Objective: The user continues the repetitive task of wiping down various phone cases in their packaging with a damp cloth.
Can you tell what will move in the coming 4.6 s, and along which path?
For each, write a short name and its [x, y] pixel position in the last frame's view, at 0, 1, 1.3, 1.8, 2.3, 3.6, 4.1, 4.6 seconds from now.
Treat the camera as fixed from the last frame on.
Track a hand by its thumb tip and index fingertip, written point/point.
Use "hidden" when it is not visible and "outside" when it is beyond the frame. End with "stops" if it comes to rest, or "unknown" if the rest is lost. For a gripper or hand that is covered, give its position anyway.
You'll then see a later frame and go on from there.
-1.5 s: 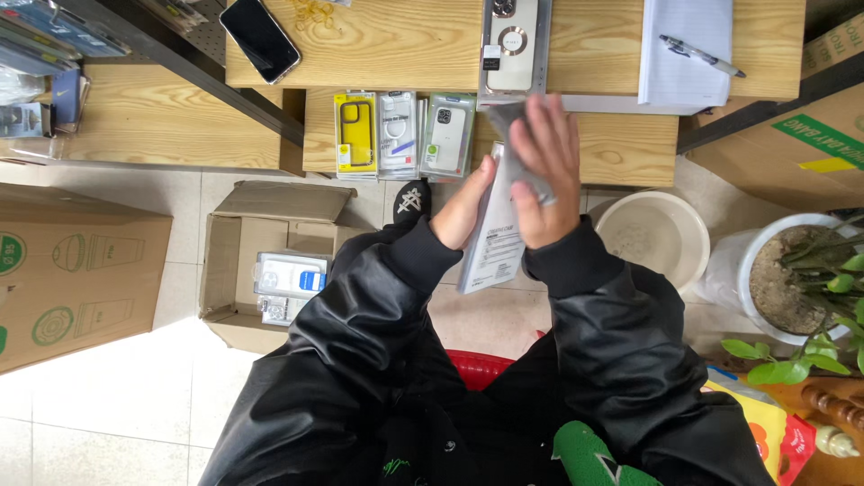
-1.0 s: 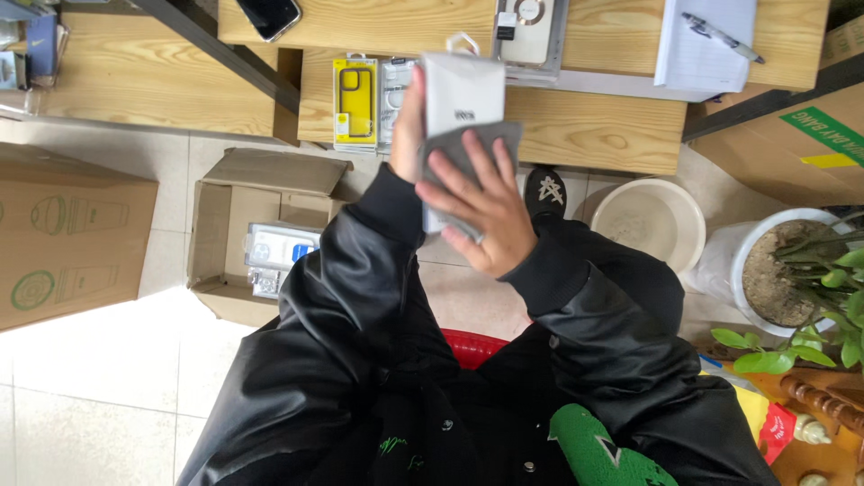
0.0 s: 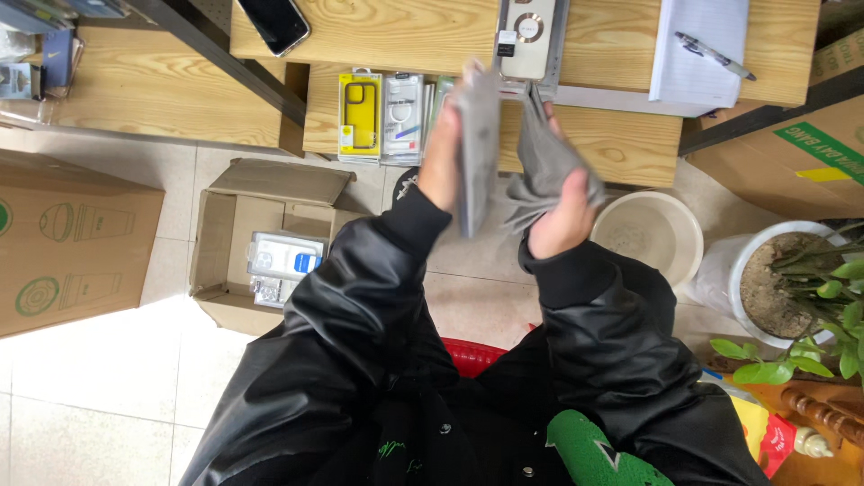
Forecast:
gray cleaning cloth: [544, 165] [507, 177] [518, 150] [455, 178] [505, 197] [537, 112] [555, 139] [574, 165]
black phone case in white-backed IRIS package: [477, 149] [448, 127] [491, 163] [414, 109] [416, 130] [530, 21] stops
left hand: [448, 115]/[474, 74] [418, 126]/[407, 55] [501, 138]/[487, 93] [362, 67]/[414, 64] [352, 76]/[432, 67] [521, 111]/[525, 57] [513, 95]/[526, 45] [544, 157]/[530, 151]
right hand: [584, 179]/[555, 130] [537, 142]/[526, 152] [537, 153]/[510, 115] [473, 224]/[444, 191] [534, 183]/[521, 195] [576, 58]/[557, 63] [597, 80]/[589, 97] [617, 118]/[604, 133]

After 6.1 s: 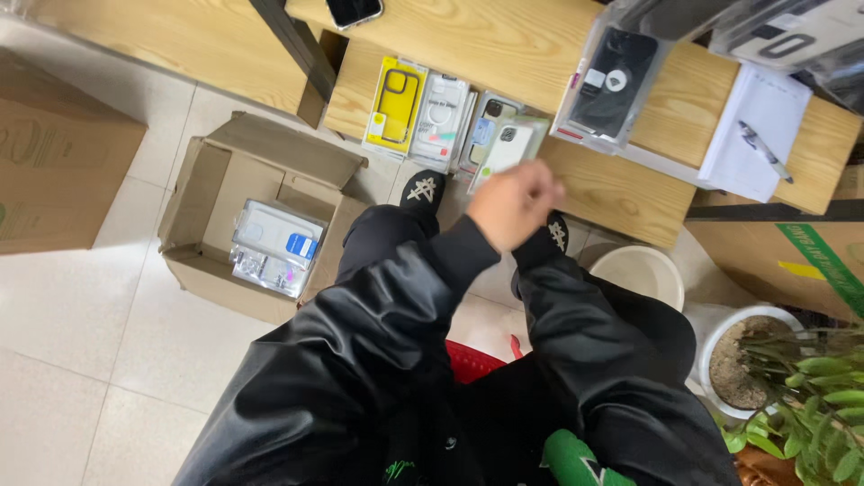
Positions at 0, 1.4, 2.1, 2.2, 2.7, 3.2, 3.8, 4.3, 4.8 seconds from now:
gray cleaning cloth: hidden [663, 183] [560, 209] [597, 204] [662, 207] [627, 223] [616, 201] [637, 187] [548, 215]
white phone case in green-trimmed clear package: [508, 153] [557, 252] [518, 136] [547, 156] [614, 214] [575, 174] [585, 210] [546, 238] [532, 168]
left hand: [560, 198]/[548, 199] [567, 225]/[591, 184] [532, 162]/[516, 73] [565, 217]/[538, 89] [592, 296]/[625, 176] [582, 243]/[575, 122] [574, 267]/[600, 163] [563, 202]/[592, 199] [503, 133]/[553, 127]
right hand: [527, 171]/[513, 178] [605, 261]/[648, 183] [601, 217]/[593, 200] [622, 221]/[609, 191] [675, 235]/[672, 155] [645, 253]/[629, 170] [656, 191]/[642, 146] [589, 242]/[621, 169] [495, 280]/[486, 226]

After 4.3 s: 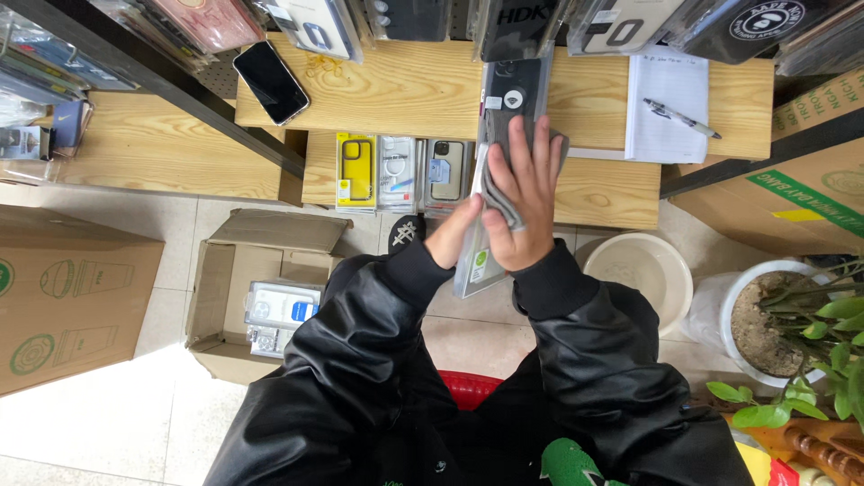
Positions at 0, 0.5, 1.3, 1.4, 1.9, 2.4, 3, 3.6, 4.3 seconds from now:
gray cleaning cloth: [509, 162] [455, 207] [503, 170] [503, 162] [465, 195] [473, 234] [505, 200] [545, 165] [556, 165]
white phone case in green-trimmed clear package: [481, 229] [443, 170] [478, 228] [481, 232] [460, 182] [401, 154] [486, 217] [487, 208] [499, 204]
left hand: [483, 193]/[512, 184] [400, 147]/[450, 130] [479, 184]/[507, 168] [482, 190]/[508, 174] [424, 136]/[462, 137] [356, 133]/[424, 111] [493, 208]/[493, 148] [445, 187]/[486, 176] [480, 196]/[501, 146]
right hand: [487, 221]/[491, 151] [426, 277]/[402, 231] [503, 218]/[492, 146] [498, 208]/[500, 142] [435, 265]/[415, 217] [491, 236]/[456, 209] [526, 224]/[504, 159] [570, 167]/[547, 131] [571, 173]/[553, 129]

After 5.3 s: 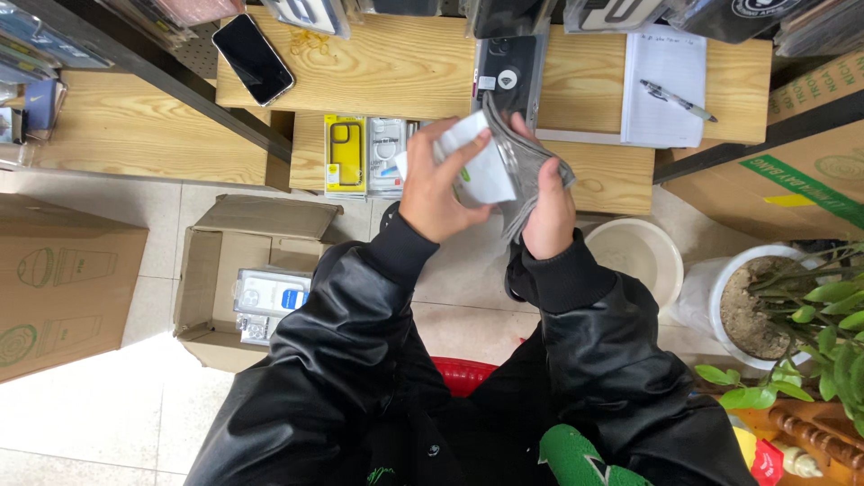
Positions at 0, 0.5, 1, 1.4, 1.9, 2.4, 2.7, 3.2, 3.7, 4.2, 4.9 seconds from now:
gray cleaning cloth: [527, 169] [511, 178] [497, 174] [501, 194] [544, 171] [545, 176] [535, 153] [524, 166] [512, 147] [505, 150] [501, 189]
white phone case in green-trimmed clear package: [470, 162] [435, 139] [427, 144] [420, 133] [492, 188] [487, 196] [488, 188] [466, 167] [452, 175] [446, 178] [426, 143]
left hand: [491, 205]/[489, 138] [469, 171]/[439, 107] [468, 176]/[454, 115] [453, 165]/[428, 98] [499, 240]/[510, 156] [497, 246]/[498, 149] [496, 241]/[496, 152] [482, 213]/[485, 139] [489, 217]/[493, 150] [486, 214]/[485, 160] [474, 178]/[427, 116]
right hand: [557, 166]/[514, 123] [530, 181]/[500, 146] [511, 173]/[494, 145] [511, 184]/[481, 166] [571, 168]/[527, 126] [570, 177]/[527, 134] [549, 168]/[518, 134] [547, 162]/[510, 133] [519, 171]/[510, 124] [498, 175]/[497, 131] [515, 179]/[487, 160]

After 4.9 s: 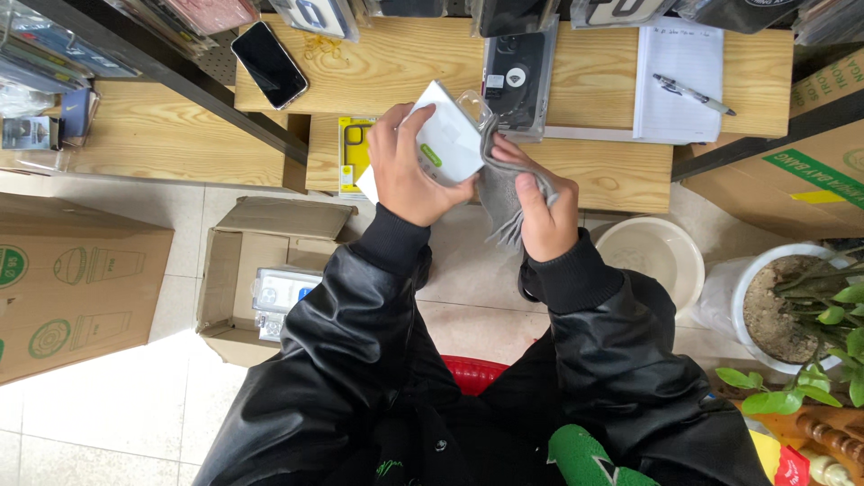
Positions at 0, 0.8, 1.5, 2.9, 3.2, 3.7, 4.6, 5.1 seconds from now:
gray cleaning cloth: [505, 186] [536, 166] [464, 197] [433, 211] [428, 227] [556, 138] [521, 170] [486, 193]
white phone case in green-trimmed clear package: [432, 142] [452, 171] [439, 159] [426, 145] [402, 143] [470, 154] [429, 146] [418, 139]
left hand: [481, 176]/[433, 115] [480, 161]/[435, 106] [413, 124]/[404, 112] [426, 128]/[406, 102] [394, 117]/[396, 107] [436, 130]/[438, 101] [378, 106]/[411, 95] [361, 111]/[380, 84]
right hand: [519, 176]/[491, 158] [592, 137]/[596, 149] [480, 252]/[451, 204] [433, 264]/[416, 224] [436, 275]/[412, 252] [601, 139]/[600, 137] [590, 153]/[534, 119] [489, 207]/[470, 162]

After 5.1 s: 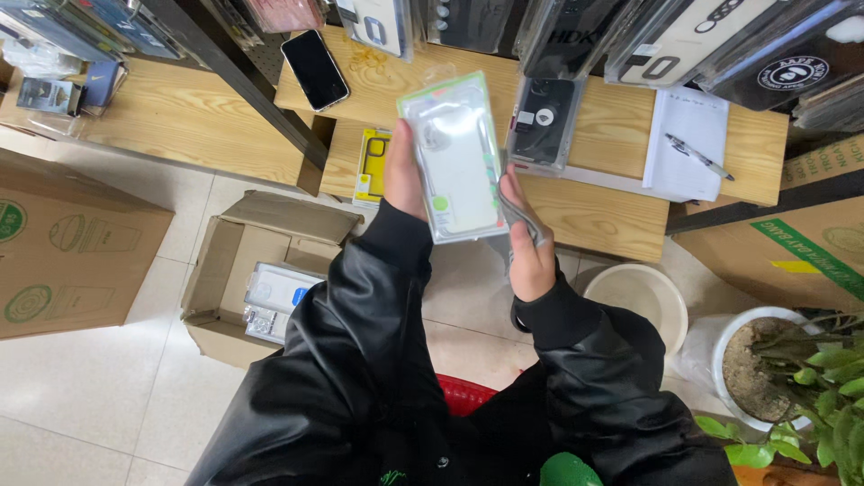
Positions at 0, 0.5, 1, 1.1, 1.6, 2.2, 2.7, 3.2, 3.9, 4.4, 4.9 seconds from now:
gray cleaning cloth: [517, 216] [507, 238] [574, 178] [564, 156] [528, 185] [470, 212] [480, 200] [502, 206] [466, 209] [495, 213] [495, 226]
white phone case in green-trimmed clear package: [455, 159] [443, 143] [510, 197] [519, 222] [505, 203] [425, 148] [437, 162] [434, 161] [437, 166] [429, 164] [422, 156]
left hand: [409, 125]/[427, 105] [390, 131]/[460, 115] [484, 180]/[530, 176] [508, 200]/[537, 191] [487, 171]/[529, 168] [370, 131]/[433, 121] [393, 154]/[437, 137] [378, 150]/[422, 135] [379, 152]/[431, 141] [370, 147]/[413, 140] [414, 167]/[384, 133]
right hand: [519, 229]/[505, 187] [534, 222]/[504, 195] [599, 219]/[569, 156] [562, 212]/[561, 142] [486, 250]/[484, 188] [489, 266]/[457, 230] [454, 264]/[450, 213] [524, 212]/[517, 180] [462, 267]/[456, 216] [520, 212]/[509, 192] [536, 215]/[539, 198]

